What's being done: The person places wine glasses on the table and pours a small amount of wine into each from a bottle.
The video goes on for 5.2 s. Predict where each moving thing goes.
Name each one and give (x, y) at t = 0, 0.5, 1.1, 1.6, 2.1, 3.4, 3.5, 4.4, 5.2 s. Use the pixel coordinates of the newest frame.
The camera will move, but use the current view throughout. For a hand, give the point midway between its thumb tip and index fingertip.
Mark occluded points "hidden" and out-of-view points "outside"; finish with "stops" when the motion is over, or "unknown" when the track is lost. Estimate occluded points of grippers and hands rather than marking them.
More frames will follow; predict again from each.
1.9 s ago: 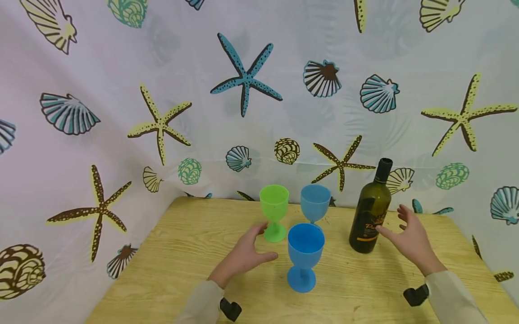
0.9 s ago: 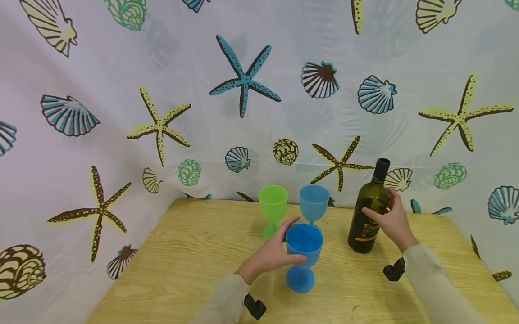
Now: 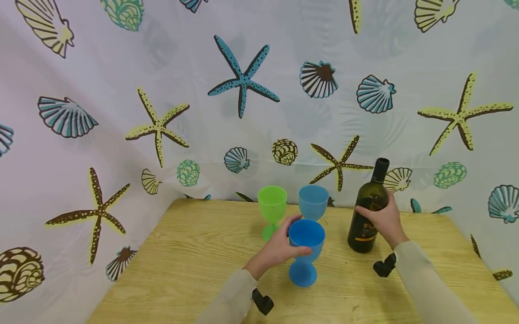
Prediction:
dark green wine bottle: (369, 212) (370, 214) (375, 222) (379, 233) (380, 244) (387, 241) (388, 241) (392, 235) (394, 230)
right hand: (346, 192) (345, 194) (347, 204) (347, 215) (342, 228) (340, 230) (340, 230) (344, 227) (346, 225)

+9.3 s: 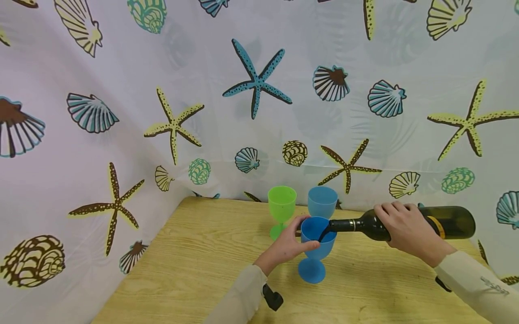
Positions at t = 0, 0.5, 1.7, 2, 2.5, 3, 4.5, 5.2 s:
dark green wine bottle: (406, 223) (407, 224) (407, 227) (404, 232) (401, 239) (398, 243) (403, 238) (403, 234)
right hand: (356, 220) (356, 219) (355, 222) (352, 226) (351, 228) (351, 231) (370, 213) (376, 212)

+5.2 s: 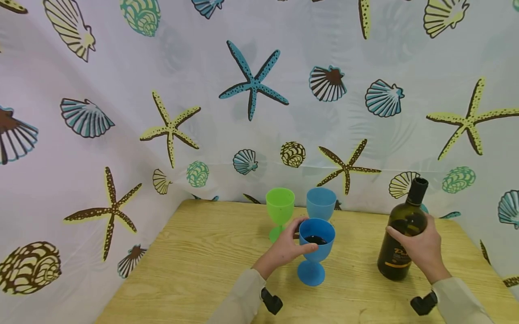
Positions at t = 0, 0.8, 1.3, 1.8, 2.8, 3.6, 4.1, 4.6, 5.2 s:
dark blue plastic goblet: (315, 251) (314, 251) (312, 251) (294, 250) (247, 234) (229, 222) (224, 222) stops
left hand: (294, 222) (295, 224) (294, 223) (275, 222) (231, 210) (216, 200) (210, 199) (208, 197) (238, 192)
right hand: (375, 212) (379, 214) (380, 213) (379, 213) (380, 214) (380, 214) (380, 213) (381, 213) (383, 205)

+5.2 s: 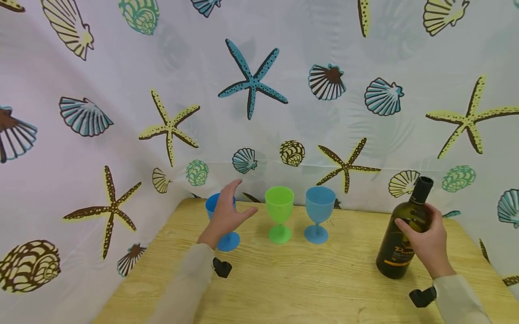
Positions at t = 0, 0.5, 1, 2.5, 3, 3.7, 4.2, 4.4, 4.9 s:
green plastic goblet: (280, 214) (280, 214) (280, 214) (281, 223) (288, 232) (305, 241) (310, 243) stops
dark green wine bottle: (404, 234) (403, 234) (404, 233) (404, 233) (402, 234) (393, 235) stops
left hand: (237, 190) (265, 196) (265, 193) (265, 199) (270, 208) (286, 215) (291, 217) stops
right hand: (382, 205) (379, 203) (377, 204) (376, 206) (373, 207) (358, 212) (354, 213) (352, 214) (343, 218)

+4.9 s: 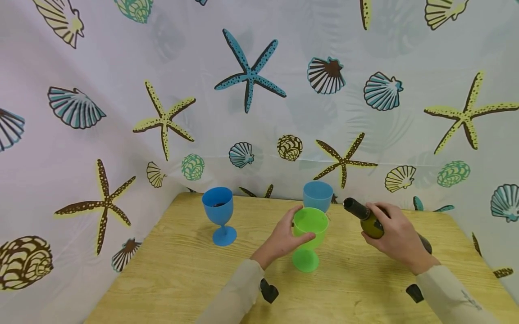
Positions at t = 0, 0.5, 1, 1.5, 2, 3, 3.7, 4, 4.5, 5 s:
dark green wine bottle: (388, 229) (387, 232) (387, 230) (392, 227) (392, 223) (396, 221) (398, 219) stops
right hand: (340, 213) (332, 218) (330, 219) (333, 218) (333, 217) (335, 217) stops

